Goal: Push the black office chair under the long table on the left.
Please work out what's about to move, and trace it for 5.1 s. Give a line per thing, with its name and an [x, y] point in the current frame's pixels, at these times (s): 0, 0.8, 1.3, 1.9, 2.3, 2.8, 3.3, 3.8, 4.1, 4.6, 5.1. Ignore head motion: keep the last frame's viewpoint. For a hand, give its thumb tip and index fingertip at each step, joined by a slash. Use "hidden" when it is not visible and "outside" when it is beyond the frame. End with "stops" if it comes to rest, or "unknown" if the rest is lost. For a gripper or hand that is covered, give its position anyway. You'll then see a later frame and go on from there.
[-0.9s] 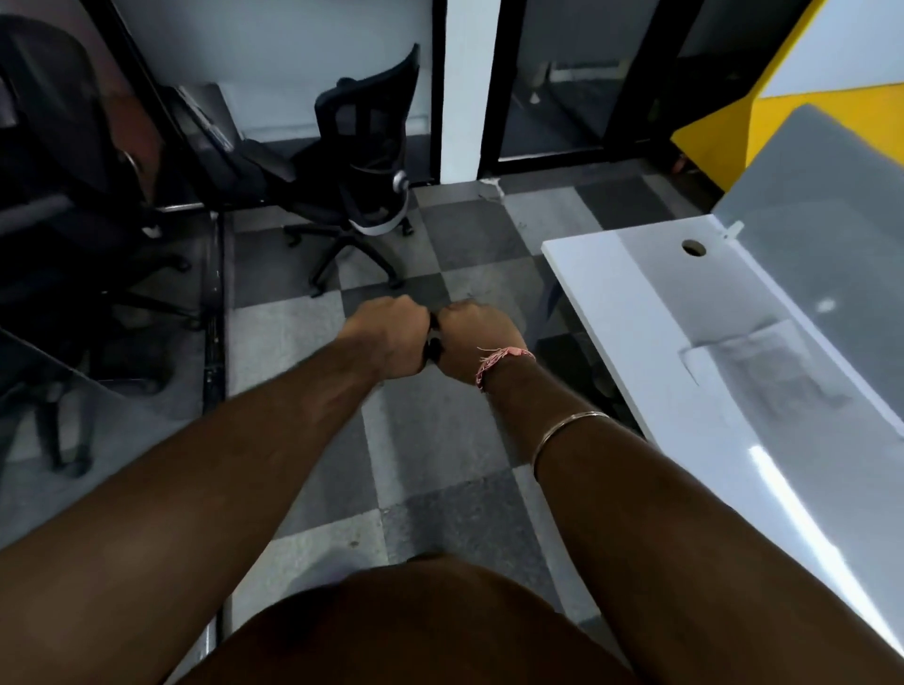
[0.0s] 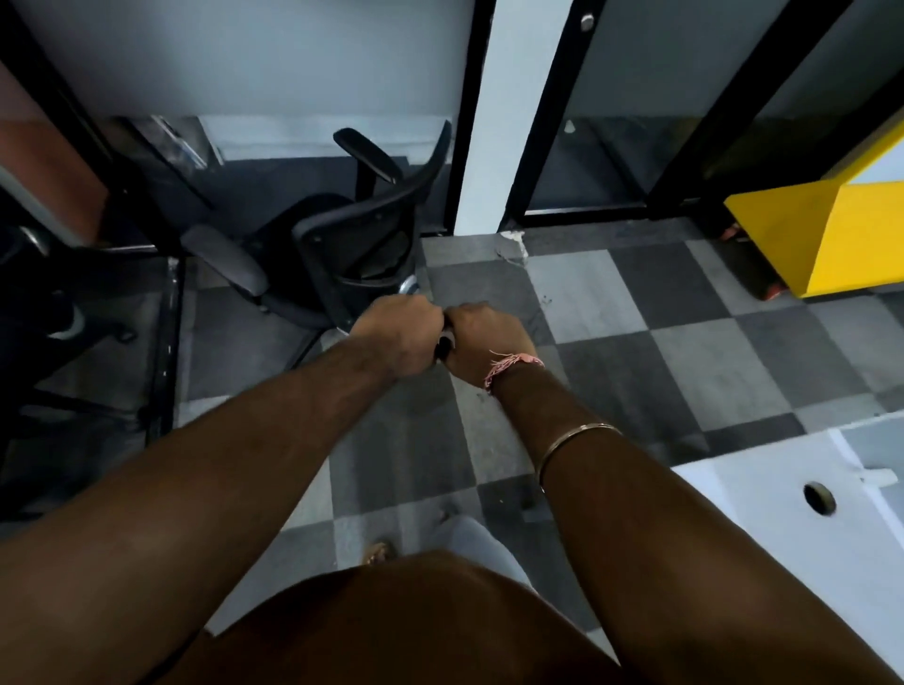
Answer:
black office chair: [332, 243] [332, 242] [334, 255] [340, 284] [347, 314] [368, 392] [390, 489] [430, 623] outside outside outside
left hand: [428, 343]/[423, 334] [413, 186]/[402, 184] [402, 206]/[397, 203] [348, 292]/[341, 296] [333, 362]/[323, 364] [352, 539]/[338, 537] outside outside outside outside outside
right hand: [440, 342]/[445, 325] [415, 185]/[410, 173] [403, 202]/[403, 199] [356, 292]/[361, 287] [338, 362]/[348, 357] [353, 541]/[370, 520] outside outside outside outside outside

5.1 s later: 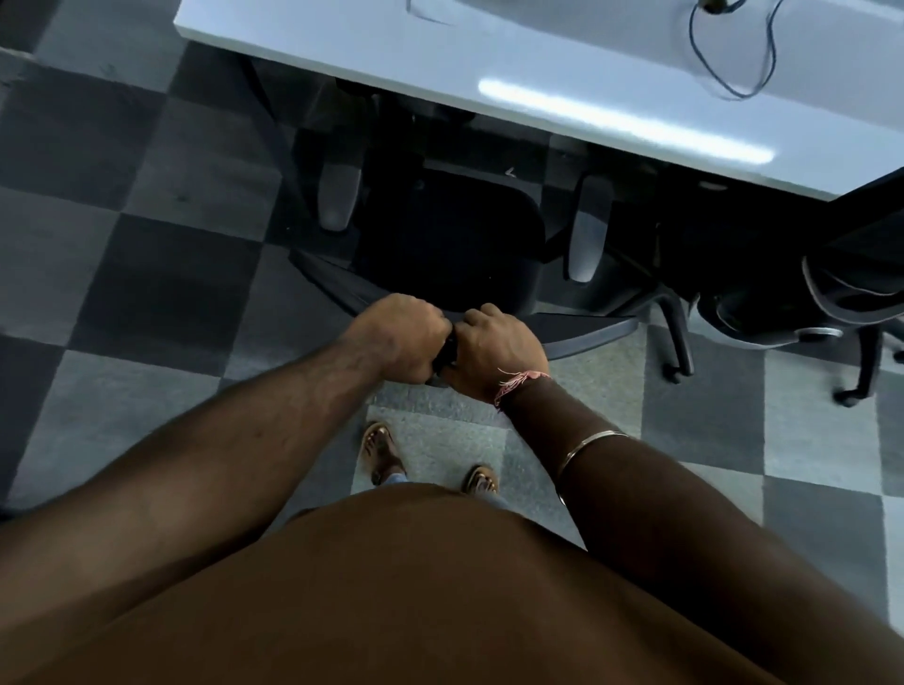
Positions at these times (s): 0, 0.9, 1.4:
black office chair: [452, 261] [515, 124] [517, 79]
left hand: [443, 356]/[431, 343] [506, 168]/[496, 161] [498, 116]/[497, 109]
right hand: [437, 356]/[463, 347] [502, 176]/[519, 174] [502, 121]/[520, 119]

